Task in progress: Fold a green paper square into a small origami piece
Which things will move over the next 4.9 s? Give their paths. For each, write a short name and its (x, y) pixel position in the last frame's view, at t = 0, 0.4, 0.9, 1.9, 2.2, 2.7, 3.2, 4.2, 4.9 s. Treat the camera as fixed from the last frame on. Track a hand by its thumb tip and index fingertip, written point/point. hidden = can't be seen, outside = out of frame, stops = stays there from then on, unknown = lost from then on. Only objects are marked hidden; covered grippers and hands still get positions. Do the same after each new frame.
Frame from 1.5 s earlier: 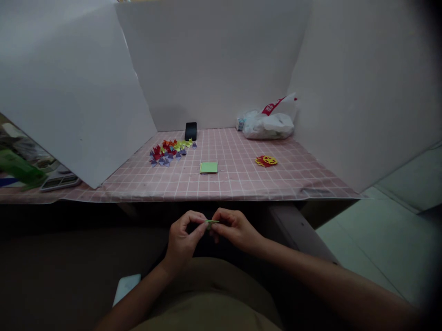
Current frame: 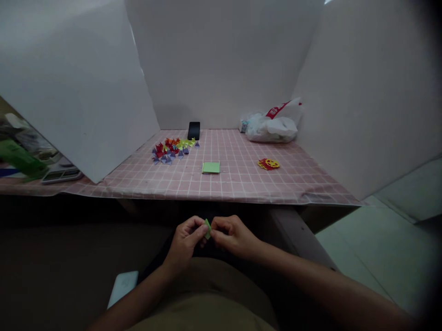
folded green origami paper: (208, 229) (215, 238) (209, 224) (212, 229) (210, 224) (212, 224) (210, 223) (210, 220) (214, 223)
left hand: (208, 225)/(207, 233) (217, 232)/(214, 240) (208, 224)/(209, 231) (212, 230)/(211, 231) (210, 225)/(210, 227) (210, 227)/(212, 231) (207, 225)/(209, 228) stops
right hand: (209, 233)/(216, 241) (211, 222)/(219, 233) (212, 222)/(215, 224) (215, 225)/(215, 229) (215, 226)/(212, 225) (213, 222)/(215, 231) (210, 229)/(214, 231) (209, 228)/(214, 226) (214, 222)/(220, 225)

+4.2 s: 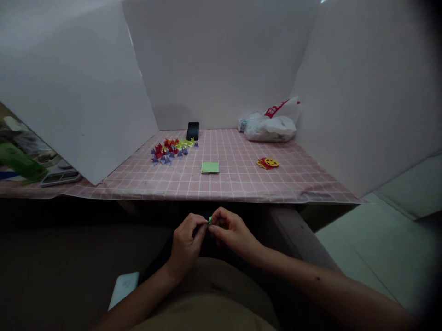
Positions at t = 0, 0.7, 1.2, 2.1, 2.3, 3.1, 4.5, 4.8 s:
folded green origami paper: (210, 221) (214, 223) (213, 231) (211, 236) (213, 239) (211, 237) (214, 238) (213, 241)
left hand: (206, 225)/(209, 228) (205, 227)/(210, 227) (209, 226)/(207, 224) (211, 228)/(209, 228) stops

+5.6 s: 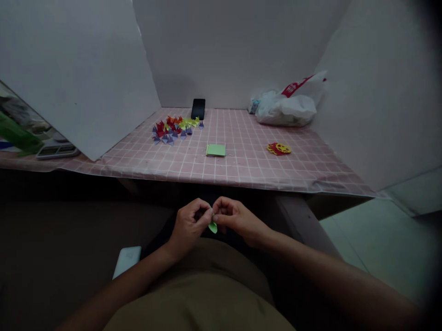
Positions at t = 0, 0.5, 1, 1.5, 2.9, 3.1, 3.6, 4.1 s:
folded green origami paper: (213, 225) (211, 211) (209, 209) (212, 201) (209, 199) (210, 203) (214, 209) (213, 216)
left hand: (211, 210)/(210, 217) (203, 205)/(202, 208) (204, 205)/(202, 210) (210, 205)/(206, 212) (214, 207)/(213, 210) (216, 212)/(210, 213) (216, 213)/(212, 210) (213, 207)/(211, 210)
right hand: (210, 218)/(215, 215) (212, 218)/(210, 212) (217, 209)/(217, 214) (214, 206)/(217, 196) (212, 208)/(215, 205) (212, 205)/(216, 203) (213, 208)/(215, 207) (214, 210)/(216, 203)

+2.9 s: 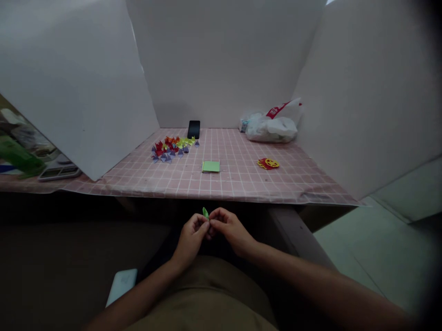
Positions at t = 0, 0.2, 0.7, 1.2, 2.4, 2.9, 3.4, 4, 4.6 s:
folded green origami paper: (206, 214) (207, 218) (211, 223) (210, 231) (209, 234) (209, 233) (208, 235) stops
right hand: (209, 223)/(212, 220) (209, 220)/(212, 218) (210, 223)/(212, 222) (211, 224)/(212, 218) (211, 225)/(212, 224) (210, 224)/(212, 225) (210, 225)/(211, 227) stops

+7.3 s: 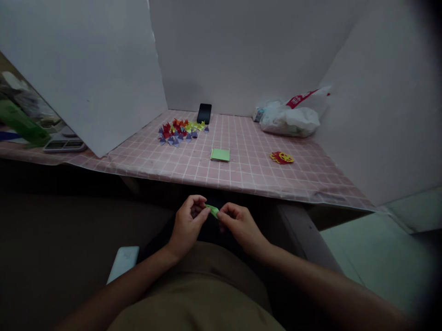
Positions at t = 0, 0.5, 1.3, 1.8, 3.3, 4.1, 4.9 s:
folded green origami paper: (213, 211) (215, 208) (214, 212) (216, 209) (213, 218) (213, 226) (212, 215)
left hand: (208, 209)/(206, 203) (211, 210)/(210, 206) (208, 211)/(208, 210) (210, 214)/(212, 210) (209, 222)/(209, 217) (206, 228)/(210, 230) (212, 222)/(208, 220)
right hand: (216, 212)/(220, 221) (218, 212)/(221, 219) (217, 216)/(221, 221) (217, 215)/(221, 220) (222, 222)/(217, 226) (223, 230)/(214, 232) (215, 223)/(216, 222)

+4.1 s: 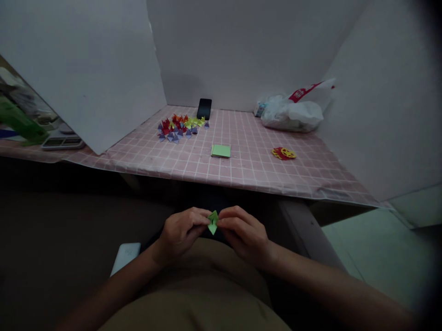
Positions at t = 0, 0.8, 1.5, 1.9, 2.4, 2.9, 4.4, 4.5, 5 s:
folded green origami paper: (213, 222) (212, 212) (214, 218) (215, 217) (216, 218) (210, 215) (211, 216) stops
left hand: (207, 225)/(210, 226) (213, 219)/(209, 216) (214, 218)/(209, 215) (218, 220)/(212, 212) (217, 219)/(215, 221) (208, 210)/(208, 219) (211, 213)/(210, 220) (211, 213)/(209, 221) (211, 214)/(209, 224)
right hand: (224, 227)/(214, 229) (215, 219)/(217, 219) (217, 213)/(219, 210) (217, 212)/(221, 219) (217, 210)/(223, 220) (213, 215)/(217, 219) stops

